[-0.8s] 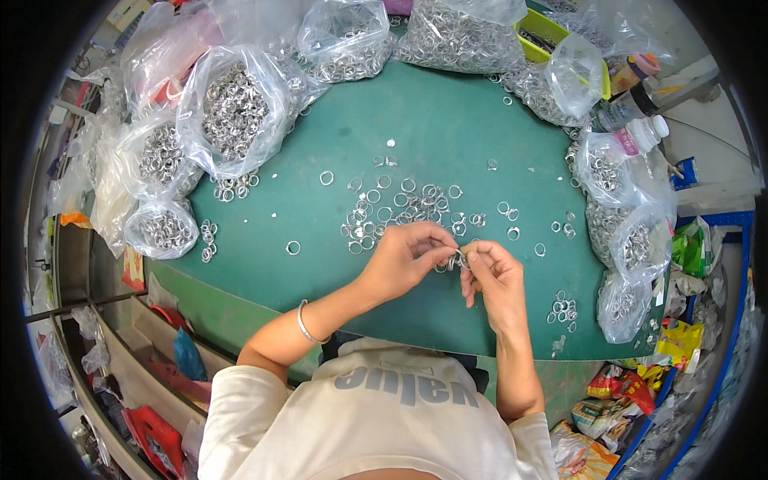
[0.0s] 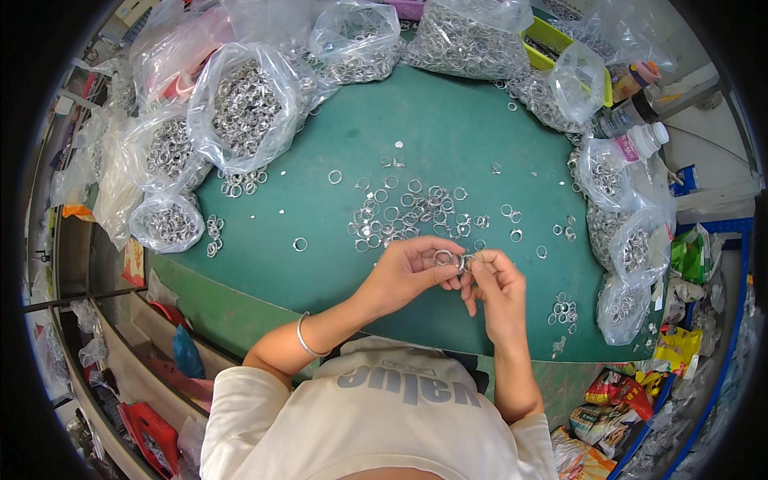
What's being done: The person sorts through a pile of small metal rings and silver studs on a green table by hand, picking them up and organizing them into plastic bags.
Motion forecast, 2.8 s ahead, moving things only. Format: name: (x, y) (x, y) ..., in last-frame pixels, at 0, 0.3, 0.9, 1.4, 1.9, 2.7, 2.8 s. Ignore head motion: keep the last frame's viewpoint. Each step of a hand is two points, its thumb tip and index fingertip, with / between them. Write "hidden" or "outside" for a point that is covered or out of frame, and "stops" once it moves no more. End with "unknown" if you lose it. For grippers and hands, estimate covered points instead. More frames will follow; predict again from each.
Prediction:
small bunch of silver rings: (446, 259) (442, 267) (448, 256) (433, 263) (453, 284) (448, 340) (447, 333)
silver metal ring: (464, 263) (462, 268) (485, 262) hidden hidden hidden hidden
left hand: (452, 268)/(463, 254) (450, 277)/(450, 266) (436, 240)/(449, 246) (455, 271)/(449, 265) (445, 297)/(442, 288) (437, 337)/(437, 335) (436, 335)/(437, 330)
right hand: (475, 261)/(467, 265) (471, 269)/(464, 268) (477, 266)/(477, 254) (458, 270)/(439, 264) (461, 292)/(468, 269) (454, 348)/(461, 341) (457, 336)/(462, 327)

